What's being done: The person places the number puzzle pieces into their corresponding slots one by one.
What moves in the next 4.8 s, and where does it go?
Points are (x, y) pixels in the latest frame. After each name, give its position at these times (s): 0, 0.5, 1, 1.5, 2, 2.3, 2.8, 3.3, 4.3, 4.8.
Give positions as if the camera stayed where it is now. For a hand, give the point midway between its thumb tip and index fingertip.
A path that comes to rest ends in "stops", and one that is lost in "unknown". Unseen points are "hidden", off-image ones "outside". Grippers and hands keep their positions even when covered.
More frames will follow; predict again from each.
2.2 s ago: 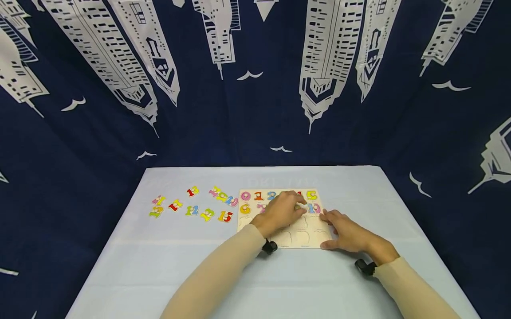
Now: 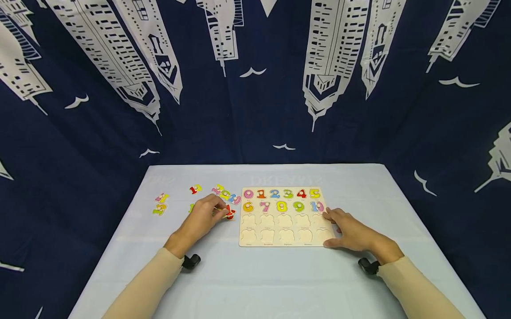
yellow and red number 11 piece: (226, 211) (248, 219) stops
green and blue number 12 piece: (192, 207) (192, 207) (192, 207) (192, 207) (192, 207) (195, 208) (202, 204) (235, 207) (268, 220) (266, 220)
left hand: (232, 212) (255, 220) (257, 219) (235, 208) (205, 206) (202, 206) (208, 201) (242, 205) (275, 219) (272, 217)

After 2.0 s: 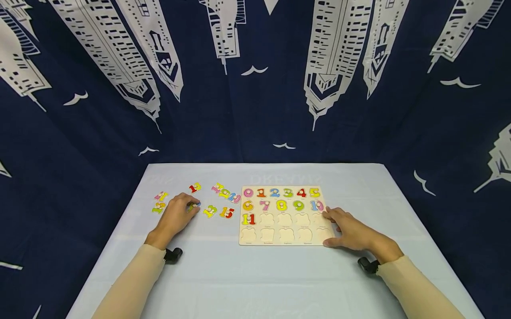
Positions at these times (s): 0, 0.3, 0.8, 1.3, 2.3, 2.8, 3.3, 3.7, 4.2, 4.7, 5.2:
green and blue number 12 piece: (194, 206) (195, 207) (202, 202) (235, 206) (269, 220) stops
yellow and green number 13 piece: (210, 211) (210, 211) (210, 211) (210, 211) (210, 211) (210, 211) (210, 211) (210, 211) (210, 210) (215, 208) (244, 204)
left hand: (205, 205) (202, 205) (209, 200) (243, 204) (275, 218) (272, 216) (232, 205) (219, 208) (216, 210) (222, 206) (248, 202)

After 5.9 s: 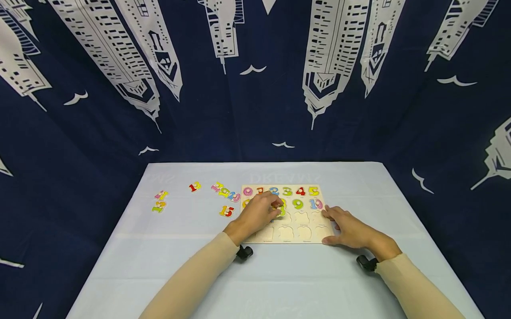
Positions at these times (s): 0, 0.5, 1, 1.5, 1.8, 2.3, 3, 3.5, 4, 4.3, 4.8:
pink and yellow number 14 piece: (217, 187) (217, 187) (217, 187) (217, 187) (217, 187) (217, 187) (218, 187) (227, 184) (262, 193) (284, 204) (301, 216)
left hand: (287, 208) (292, 216) (289, 215) (248, 202) (227, 199) (224, 197) (222, 186) (232, 183) (269, 194) (291, 202) (306, 214)

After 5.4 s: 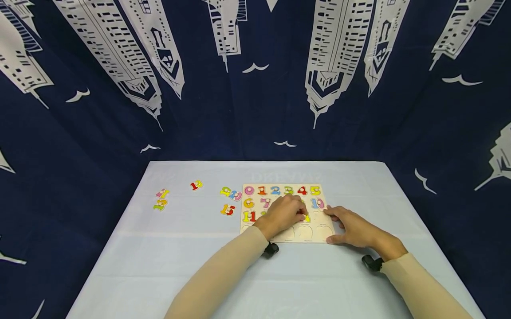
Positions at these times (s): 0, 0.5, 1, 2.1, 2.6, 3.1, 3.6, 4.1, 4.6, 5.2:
orange and red number 15 piece: (228, 210) (228, 210) hidden (229, 209) (248, 205) (291, 210) (321, 218) stops
left hand: (311, 216) (301, 211) (258, 206) (235, 210) (253, 205) (296, 210) (325, 216) (327, 215) (323, 214) (251, 199)

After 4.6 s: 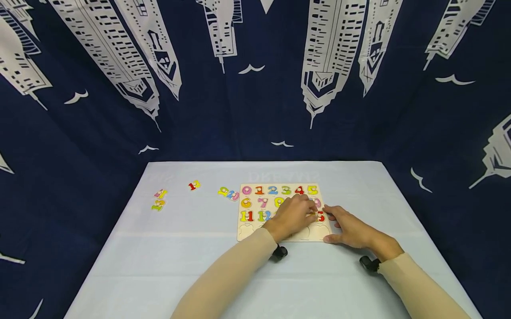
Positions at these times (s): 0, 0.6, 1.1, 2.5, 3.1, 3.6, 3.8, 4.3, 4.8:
green and orange number 16 piece: hidden hidden hidden (208, 212) (241, 229) (246, 232) stops
left hand: (320, 213) (248, 199) (181, 197) (218, 211) (251, 228) (258, 231) (257, 231) (245, 220) (199, 197)

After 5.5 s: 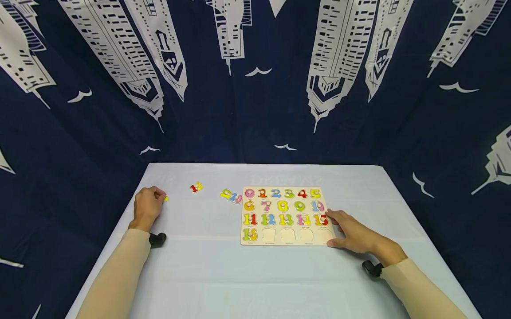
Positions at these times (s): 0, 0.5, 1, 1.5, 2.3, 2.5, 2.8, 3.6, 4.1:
yellow and pink number 17 piece: (163, 197) (186, 198) (227, 211) (260, 228) (269, 235) stops
left hand: (170, 196) (193, 194) (235, 210) (269, 226) (279, 235) (279, 235) (274, 228) (215, 186) (202, 185)

